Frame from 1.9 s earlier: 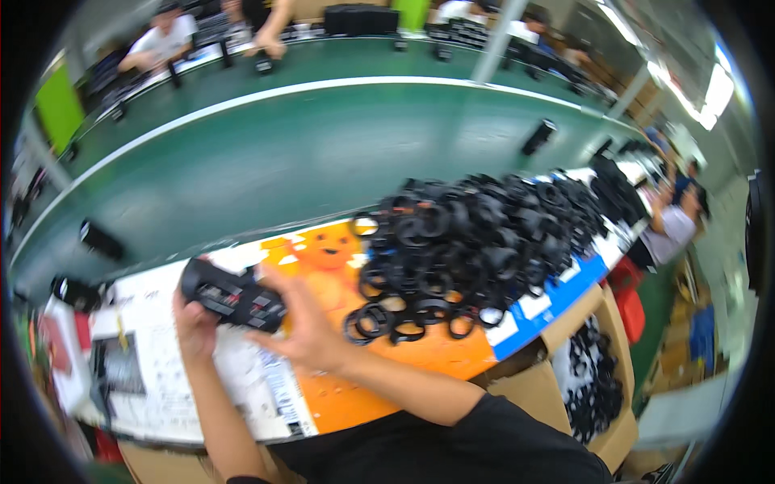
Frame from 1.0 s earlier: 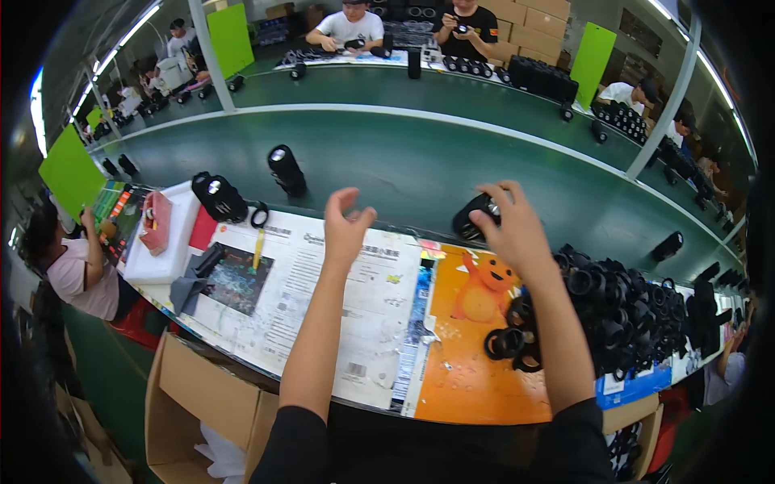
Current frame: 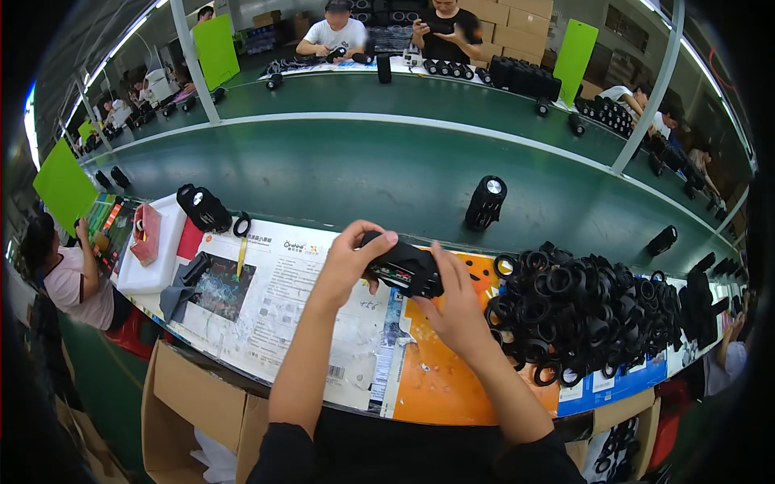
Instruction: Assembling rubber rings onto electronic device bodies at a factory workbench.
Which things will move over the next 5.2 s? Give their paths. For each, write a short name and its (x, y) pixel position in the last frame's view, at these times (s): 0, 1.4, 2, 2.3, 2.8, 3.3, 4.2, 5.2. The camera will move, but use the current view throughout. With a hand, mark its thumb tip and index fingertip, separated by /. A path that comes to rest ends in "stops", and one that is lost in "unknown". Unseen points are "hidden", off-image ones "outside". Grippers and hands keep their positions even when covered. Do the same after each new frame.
black cylindrical speaker: (403, 265) (397, 289) (403, 290) (400, 286) (407, 288) (410, 294) stops
black rubber ring: hidden hidden hidden hidden (489, 333) (439, 264) (415, 267) (416, 268)
left hand: (387, 232)/(388, 233) (390, 288)/(405, 255) (393, 293)/(408, 260) (392, 282)/(400, 257) (410, 291)/(403, 256) (423, 294)/(420, 262) (432, 295)/(427, 257) (435, 301)/(430, 262)
right hand: (415, 299)/(435, 244) (401, 340)/(425, 297) (400, 340)/(425, 297) (420, 332)/(434, 302) (481, 351)/(487, 344) (457, 276)/(453, 268) (448, 287)/(413, 269) (448, 293)/(416, 270)

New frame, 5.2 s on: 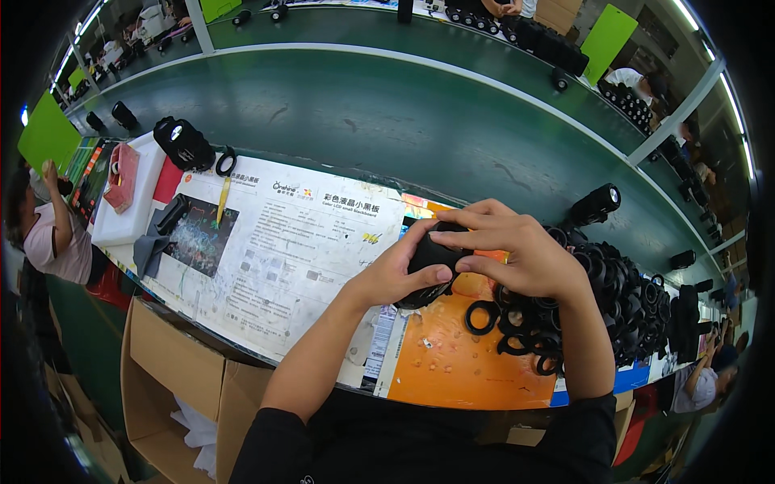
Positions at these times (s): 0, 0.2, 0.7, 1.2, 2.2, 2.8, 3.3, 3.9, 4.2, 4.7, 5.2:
black cylindrical speaker: (430, 264) (429, 263) (431, 262) (436, 271) (435, 272) (399, 221) (478, 153) (518, 166) stops
black rubber ring: (446, 236) (447, 235) (445, 240) (453, 257) (454, 256) (432, 250) (491, 137) (537, 150) stops
left hand: (453, 273)/(446, 222) (452, 270)/(446, 222) (452, 274)/(446, 218) (454, 279)/(447, 230) (452, 274)/(446, 219) (350, 191)/(398, 185) (424, 219)/(432, 210) (394, 202)/(397, 190) (344, 196)/(345, 188) (369, 207)/(372, 202) (409, 230)/(412, 225)
right hand: (469, 266)/(438, 235) (468, 265)/(440, 233) (470, 264)/(434, 243) (429, 197)/(410, 198) (429, 191)/(413, 205) (445, 215)/(428, 212) (469, 142)/(486, 117) (434, 239)/(441, 211) (397, 299)/(396, 281) (398, 303)/(397, 292) (401, 303)/(403, 284)

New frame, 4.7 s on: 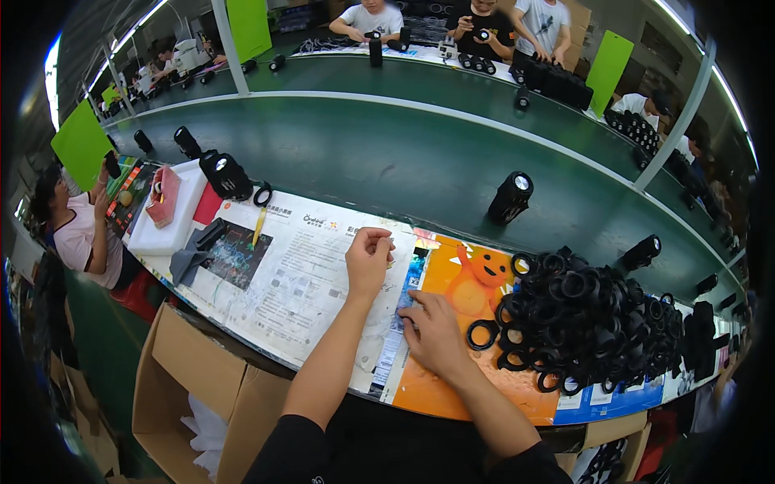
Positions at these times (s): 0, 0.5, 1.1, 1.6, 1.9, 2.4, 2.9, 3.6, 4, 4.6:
left hand: (385, 239)/(388, 235) (419, 259)/(422, 254) (442, 273)/(440, 268) (450, 288)/(455, 262) (452, 292)/(461, 261) (448, 290)/(456, 262) (446, 291)/(457, 262) (494, 383)/(496, 367) (566, 456)/(594, 443) (349, 428)/(296, 376)
right hand: (407, 322)/(406, 311) (409, 320)/(411, 302) (429, 309)/(441, 278) (441, 303)/(457, 271) (453, 297)/(465, 268) (448, 298)/(458, 267) (447, 297)/(457, 269) (420, 313)/(412, 305) (417, 315)/(408, 307) (412, 317)/(400, 309)

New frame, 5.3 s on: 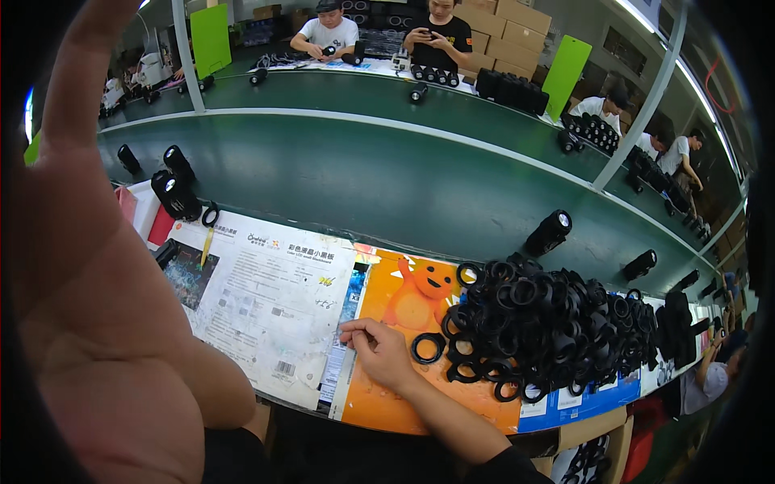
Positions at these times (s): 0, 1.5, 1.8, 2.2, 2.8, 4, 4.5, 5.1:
left hand: (164, 385)/(86, 279) (278, 222)/(282, 222) (279, 223)/(287, 225) (281, 233)/(287, 230) (286, 233)/(293, 231) (294, 236)/(300, 234) stops

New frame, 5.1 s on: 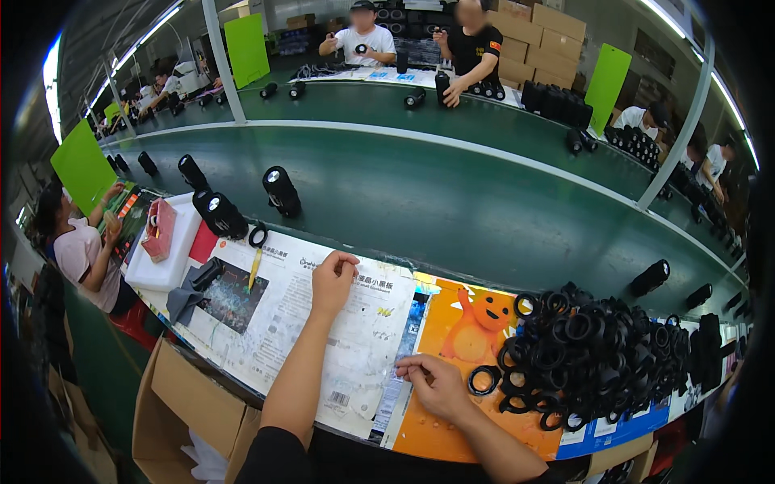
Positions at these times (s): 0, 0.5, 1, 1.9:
black cylindrical speaker: (281, 191) (281, 191) (317, 198) (434, 311)
left hand: (349, 263)/(355, 262) (313, 231)/(306, 223) (314, 196)/(287, 181) (396, 298)/(422, 277)
right hand: (409, 369)/(400, 363) (410, 367)/(400, 360) (408, 372)/(403, 358) (428, 353)/(456, 313)

